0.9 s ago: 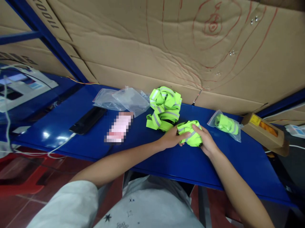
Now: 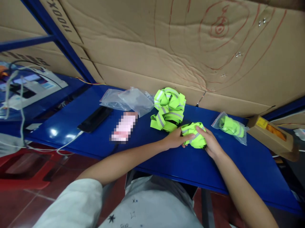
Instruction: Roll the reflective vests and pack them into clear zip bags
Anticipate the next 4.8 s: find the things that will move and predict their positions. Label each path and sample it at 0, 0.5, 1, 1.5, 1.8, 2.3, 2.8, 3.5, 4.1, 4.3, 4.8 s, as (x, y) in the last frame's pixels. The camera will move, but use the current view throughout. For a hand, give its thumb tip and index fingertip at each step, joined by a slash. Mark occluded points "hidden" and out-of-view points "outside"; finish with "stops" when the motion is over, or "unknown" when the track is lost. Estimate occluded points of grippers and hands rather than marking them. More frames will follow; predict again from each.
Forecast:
rolled neon green reflective vest: (194, 135) (193, 136) (193, 135) (194, 135) (193, 136) (193, 137) (193, 136) (193, 135) (193, 134) (198, 135) (203, 132)
left hand: (197, 137)/(195, 134) (197, 136)/(195, 134) (197, 136)/(195, 132) (197, 136)/(194, 133) (197, 137)/(195, 134) (196, 137)/(195, 133) (197, 137)/(195, 133) (197, 137)/(194, 135) (195, 135)/(193, 131) (197, 135)/(192, 131) (134, 92)/(127, 86)
right hand: (195, 127)/(191, 126) (195, 127)/(191, 126) (195, 127)/(191, 126) (195, 128)/(191, 126) (195, 127)/(190, 127) (194, 128)/(190, 127) (194, 127)/(190, 127) (194, 128)/(190, 127) (193, 131)/(189, 128) (195, 134)/(192, 131) (200, 130)/(201, 131)

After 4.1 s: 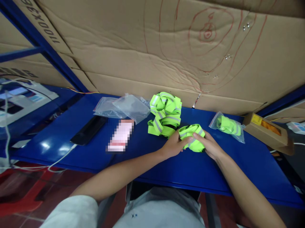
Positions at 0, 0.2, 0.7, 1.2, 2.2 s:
rolled neon green reflective vest: (192, 137) (197, 138) (202, 134) (199, 135) (214, 151)
empty clear zip bag: (132, 108) (132, 108) (132, 108) (132, 107) (176, 140)
left hand: (195, 138)/(192, 134) (196, 138)/(191, 134) (130, 99)/(123, 93) (124, 97)/(117, 96) (199, 158)/(195, 158)
right hand: (192, 134)/(188, 131) (194, 137)/(191, 133) (200, 133)/(200, 133) (196, 134)/(195, 133) (215, 149)/(202, 142)

